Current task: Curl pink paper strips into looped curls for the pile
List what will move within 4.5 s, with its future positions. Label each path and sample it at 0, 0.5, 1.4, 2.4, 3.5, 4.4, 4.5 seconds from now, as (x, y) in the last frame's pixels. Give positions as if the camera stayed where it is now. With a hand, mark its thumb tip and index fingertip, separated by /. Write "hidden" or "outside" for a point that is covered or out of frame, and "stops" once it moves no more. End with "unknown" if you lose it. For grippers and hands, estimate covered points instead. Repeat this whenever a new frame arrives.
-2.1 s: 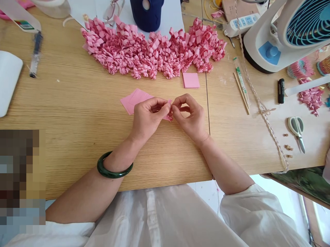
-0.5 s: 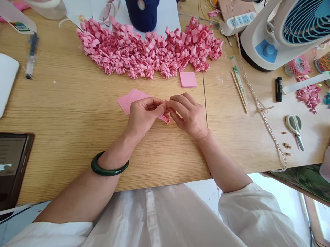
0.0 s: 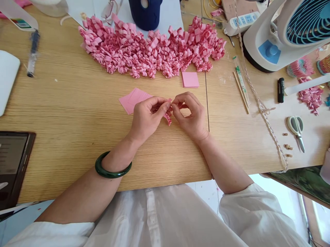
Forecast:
right hand: (172, 104)/(173, 108) (175, 105)/(176, 109) (172, 105)/(169, 106) (173, 104)/(172, 104) (175, 105)/(175, 108) (173, 106)/(167, 106) (172, 105)/(167, 105)

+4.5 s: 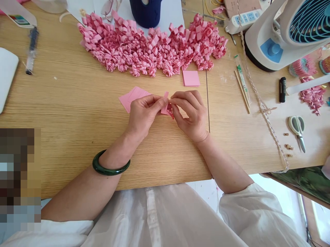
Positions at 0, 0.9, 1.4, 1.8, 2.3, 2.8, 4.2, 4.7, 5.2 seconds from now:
left hand: (168, 98)/(167, 104) (170, 103)/(172, 106) (174, 103)/(174, 106) (175, 104)/(173, 107) (172, 102)/(169, 105) (167, 97)/(166, 102) (173, 104)/(172, 109) (173, 106)/(170, 110) (170, 104)/(169, 104)
right hand: (172, 104)/(167, 104) (172, 104)/(172, 106) (174, 104)/(174, 106) (175, 103)/(174, 105) (172, 105)/(167, 106) (173, 106)/(166, 104) (174, 106)/(174, 108) (173, 105)/(170, 107) (178, 101)/(174, 101)

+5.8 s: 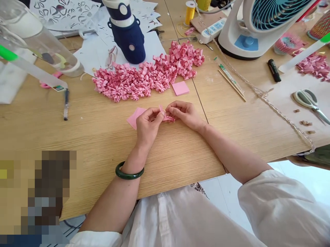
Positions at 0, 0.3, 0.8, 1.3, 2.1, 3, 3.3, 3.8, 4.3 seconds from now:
left hand: (164, 111)/(164, 113) (162, 108)/(161, 111) (158, 107)/(157, 107) (163, 110)/(163, 109) (162, 109)/(162, 111) (161, 107)/(163, 108) (161, 107)/(165, 111) (166, 110)/(166, 113) (166, 110)/(167, 114)
right hand: (167, 108)/(167, 112) (182, 90)/(179, 101) (158, 111)/(159, 115) (165, 107)/(166, 113) stops

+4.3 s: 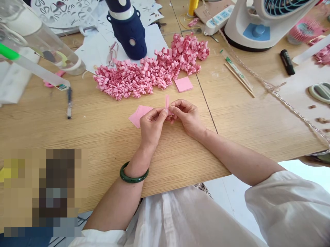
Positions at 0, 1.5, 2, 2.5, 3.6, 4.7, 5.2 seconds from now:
left hand: (169, 108)/(169, 112) (165, 110)/(166, 113) (167, 105)/(166, 110) (166, 106)/(166, 109) (165, 105)/(166, 107) (168, 106)/(169, 114) (175, 111)/(173, 115)
right hand: (167, 106)/(170, 110) (169, 113)/(165, 114) (172, 109)/(168, 109) (164, 109)/(168, 109) (170, 103)/(170, 103) (169, 104)/(168, 108) (169, 104)/(169, 110)

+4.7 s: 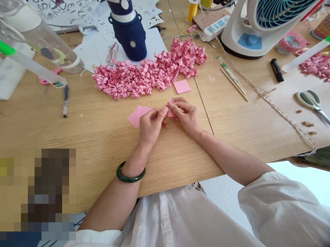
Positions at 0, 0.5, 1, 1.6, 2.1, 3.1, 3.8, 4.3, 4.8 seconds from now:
left hand: (167, 107)/(168, 115) (174, 111)/(172, 116) (163, 106)/(162, 104) (164, 107)/(165, 106) (164, 109)/(164, 109) (163, 112)/(165, 112) (162, 110)/(165, 111) (166, 109)/(167, 110) (168, 110)/(166, 111)
right hand: (168, 105)/(166, 109) (168, 105)/(168, 111) (166, 106)/(167, 112) (167, 106)/(168, 111) (166, 109)/(167, 112) (165, 111)/(166, 113) (165, 111)/(167, 114) (166, 109)/(168, 112) (162, 108)/(168, 113)

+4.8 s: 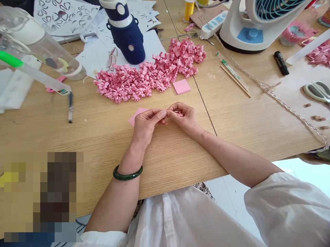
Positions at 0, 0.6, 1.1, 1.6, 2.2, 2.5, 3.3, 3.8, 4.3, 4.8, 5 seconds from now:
left hand: (168, 111)/(166, 112) (164, 108)/(166, 112) (165, 112)/(166, 113) (161, 114)/(164, 114) (162, 110)/(165, 110) (165, 112)/(166, 111) (162, 113)/(165, 115) (164, 115)/(170, 111) (165, 111)/(169, 108) stops
right hand: (162, 109)/(168, 114) (164, 110)/(169, 114) (163, 111)/(168, 114) (165, 113)/(166, 115) (166, 111)/(168, 114) (167, 110)/(169, 113) (166, 113)/(166, 113) (168, 111)/(167, 112) (169, 108)/(170, 110) (166, 109)/(169, 112) (163, 109)/(169, 112)

